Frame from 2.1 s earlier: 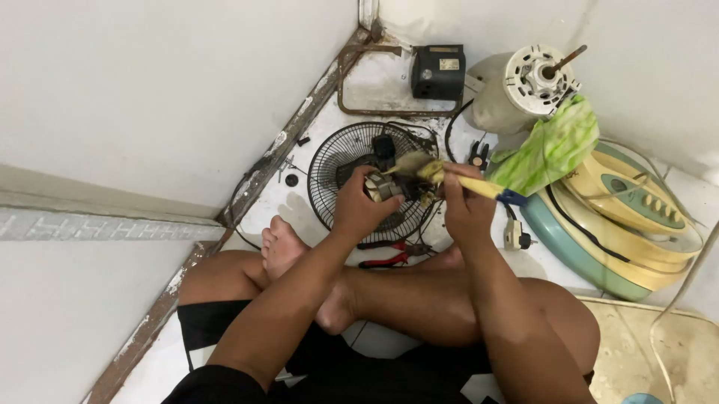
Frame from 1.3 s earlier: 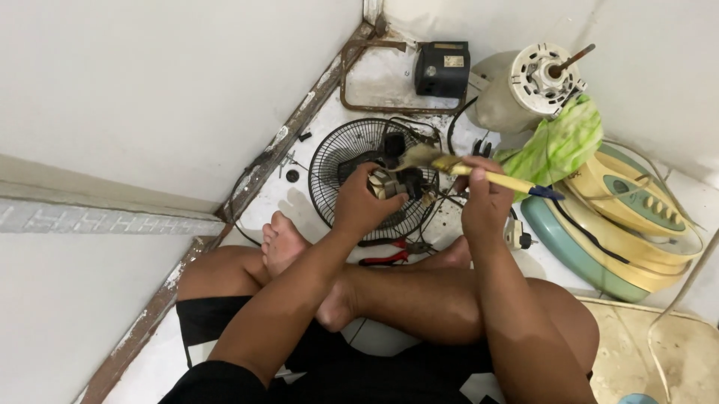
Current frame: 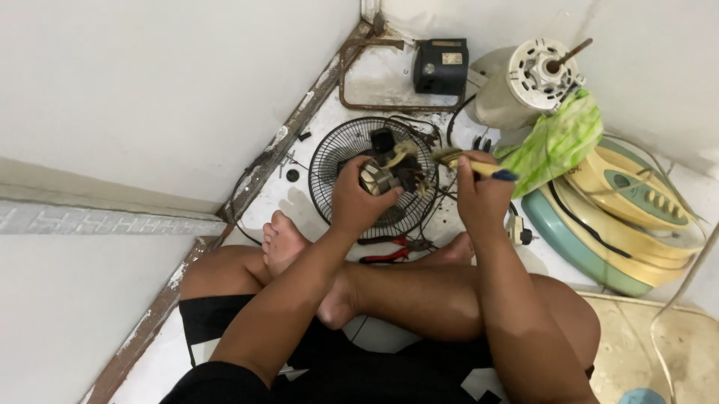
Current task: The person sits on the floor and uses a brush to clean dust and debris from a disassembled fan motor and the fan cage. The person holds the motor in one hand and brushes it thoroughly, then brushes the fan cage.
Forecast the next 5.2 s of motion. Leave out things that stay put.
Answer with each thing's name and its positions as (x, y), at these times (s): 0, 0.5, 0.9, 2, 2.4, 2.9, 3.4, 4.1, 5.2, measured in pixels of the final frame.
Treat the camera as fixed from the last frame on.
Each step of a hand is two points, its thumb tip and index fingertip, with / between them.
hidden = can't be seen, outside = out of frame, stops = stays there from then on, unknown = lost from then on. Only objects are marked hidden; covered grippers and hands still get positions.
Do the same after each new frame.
yellow paintbrush with blue tip: (472, 165) (474, 162) (470, 160) (474, 170) (475, 172) (481, 175) (463, 177) (452, 171) (449, 181)
small fan motor with wires: (386, 176) (387, 177) (386, 175) (375, 164) (381, 169) (390, 182) (371, 169) stops
left hand: (400, 191)/(370, 160) (400, 194)/(370, 159) (399, 190)/(369, 159) (370, 171)/(370, 160) (384, 179)/(374, 164) (401, 197)/(378, 164) (347, 161)/(375, 165) (347, 159)/(381, 173) (342, 158)/(380, 172)
right hand: (462, 159)/(463, 157) (466, 156)/(463, 153) (463, 156)/(464, 151) (478, 163)/(472, 167) (477, 170)/(471, 168) (477, 170)/(474, 173) (461, 173)/(457, 174) (448, 173)/(444, 166) (442, 177)/(438, 175)

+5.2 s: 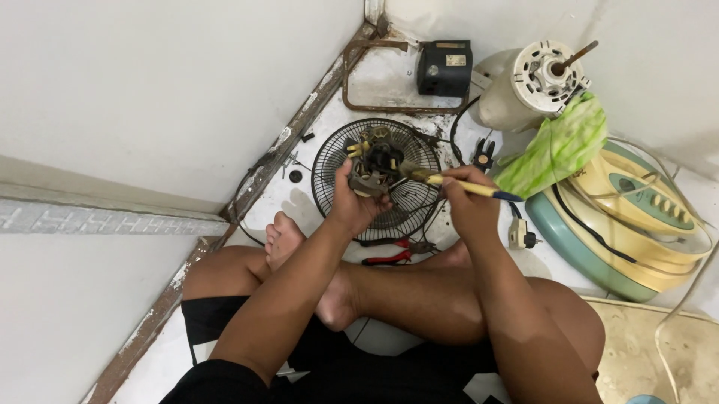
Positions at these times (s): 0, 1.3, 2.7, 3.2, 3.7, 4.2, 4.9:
yellow paintbrush with blue tip: (453, 183) (448, 187) (421, 204) (420, 210) (423, 210) (415, 210) (421, 205)
left hand: (346, 159)/(384, 174) (345, 160)/(379, 170) (348, 161)/(377, 166) (350, 162)/(374, 163) (355, 162)/(375, 166) (355, 162)/(377, 163) (364, 167)/(369, 163)
right hand: (446, 180)/(442, 177) (447, 182)/(442, 180) (415, 200)/(418, 196) (415, 206)/(416, 201) (417, 205)/(417, 203) (408, 212)/(409, 204) (418, 200)/(421, 203)

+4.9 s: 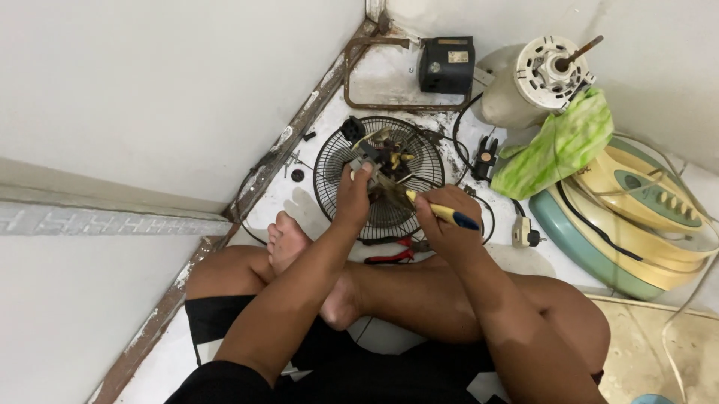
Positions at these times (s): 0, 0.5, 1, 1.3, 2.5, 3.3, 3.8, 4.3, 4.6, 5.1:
yellow paintbrush with blue tip: (421, 202) (440, 208) (446, 174) (443, 177) (462, 160) (481, 167) (485, 174) (494, 172) (485, 181) (497, 171)
small fan motor with wires: (376, 163) (379, 166) (398, 179) (397, 179) (408, 189) (407, 188) (406, 186) (399, 181) (403, 183) (400, 178)
left hand: (365, 164)/(369, 160) (377, 171)/(368, 161) (406, 193)/(381, 159) (407, 195)/(379, 158) (411, 207)/(396, 171) (414, 208)/(396, 173) (415, 207)/(394, 171) (410, 202)/(384, 167) (412, 204)/(390, 170) (412, 201)/(384, 166)
right hand: (419, 197)/(422, 201) (438, 202)/(438, 203) (423, 190)/(432, 170) (413, 192)/(428, 172) (441, 173)/(448, 153) (479, 165)/(476, 161) (479, 166)/(476, 169) (492, 165)/(486, 167) (484, 174)/(478, 179) (504, 164)/(492, 164)

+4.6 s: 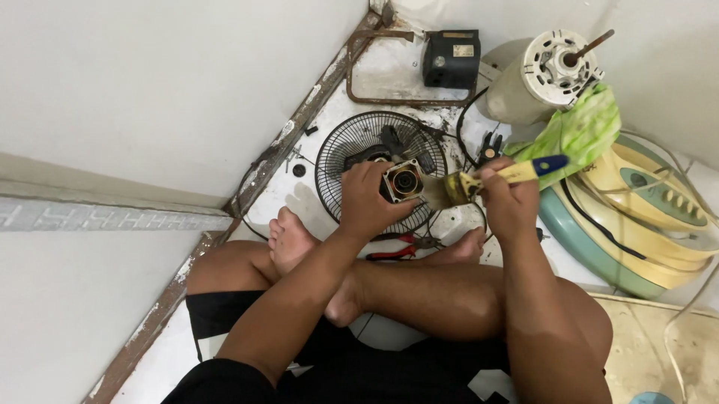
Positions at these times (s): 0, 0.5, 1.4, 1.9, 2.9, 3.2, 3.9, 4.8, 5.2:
yellow paintbrush with blue tip: (489, 180) (502, 169) (503, 165) (497, 163) (455, 195) (429, 188) (438, 189) (432, 198) (420, 205)
small fan motor with wires: (406, 181) (403, 175) (388, 163) (368, 149) (382, 151) (383, 149) (377, 147) (370, 144) (370, 144)
left hand: (415, 201)/(393, 167) (415, 199)/(387, 163) (400, 177)/(374, 161) (348, 159)/(364, 156) (380, 162)/(372, 158) (378, 162)/(373, 158) (358, 155)/(375, 152) (348, 154)/(374, 150) (351, 155)/(378, 148)
right hand: (488, 173)/(482, 177) (509, 162)/(496, 162) (514, 162)/(502, 159) (508, 163)/(497, 158) (455, 207)/(450, 192) (435, 203)/(431, 183) (440, 196)/(437, 184) (436, 206)/(433, 193) (423, 214)/(417, 204)

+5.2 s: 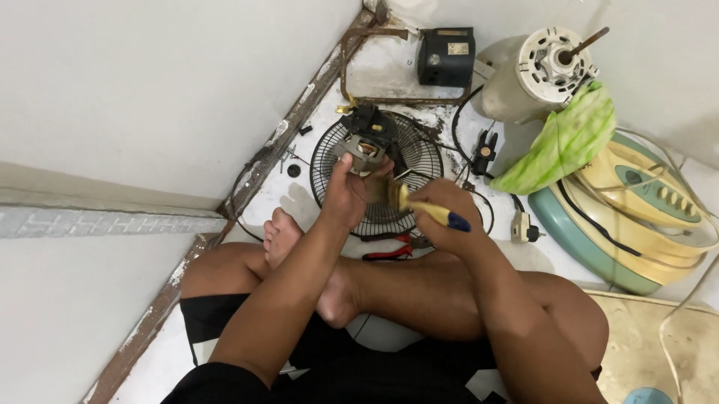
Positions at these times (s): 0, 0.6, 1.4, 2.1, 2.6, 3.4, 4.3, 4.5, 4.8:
yellow paintbrush with blue tip: (416, 204) (446, 175) (436, 181) (431, 203) (422, 191) (436, 194) (456, 173) (445, 172) (461, 160)
left hand: (346, 155)/(373, 148) (346, 154)/(369, 149) (346, 156)/(372, 153) (353, 156)/(374, 152) (359, 160)/(373, 154) (361, 157)/(365, 150) (357, 160)/(362, 152) (360, 160)/(362, 155) (364, 161)/(365, 157)
right hand: (419, 213)/(412, 203) (444, 180)/(445, 168) (436, 187)/(436, 174) (436, 211)/(437, 201) (423, 205)/(427, 192) (437, 205)/(437, 192) (473, 183)/(467, 174) (453, 181)/(448, 172) (475, 174)/(468, 165)

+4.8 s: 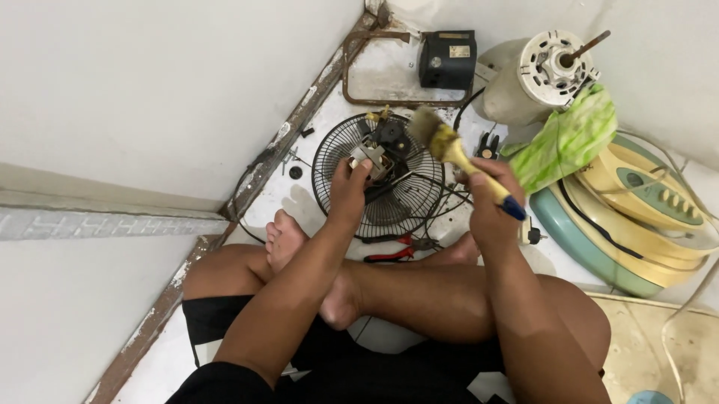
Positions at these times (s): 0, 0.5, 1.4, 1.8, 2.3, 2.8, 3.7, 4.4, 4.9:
yellow paintbrush with blue tip: (463, 160) (455, 169) (467, 170) (472, 161) (475, 173) (475, 147) (467, 168) (456, 151) (456, 153)
small fan motor with wires: (376, 154) (379, 155) (382, 160) (383, 160) (384, 162) (405, 172) (426, 194) (420, 182) (418, 185)
left hand: (365, 162)/(367, 157) (368, 164)/(370, 159) (373, 168)/(373, 165) (374, 167)/(372, 165) (378, 171)/(373, 163) (405, 200)/(382, 160) (410, 221)/(411, 185) (424, 213)/(399, 162) (421, 214)/(400, 167)
right hand: (477, 174)/(470, 165) (467, 176)/(460, 171) (483, 173)/(476, 172) (487, 170)/(484, 165) (490, 173)/(485, 171) (484, 153)/(479, 140) (460, 176)/(457, 160) (453, 176)/(463, 153) (450, 177)/(460, 154)

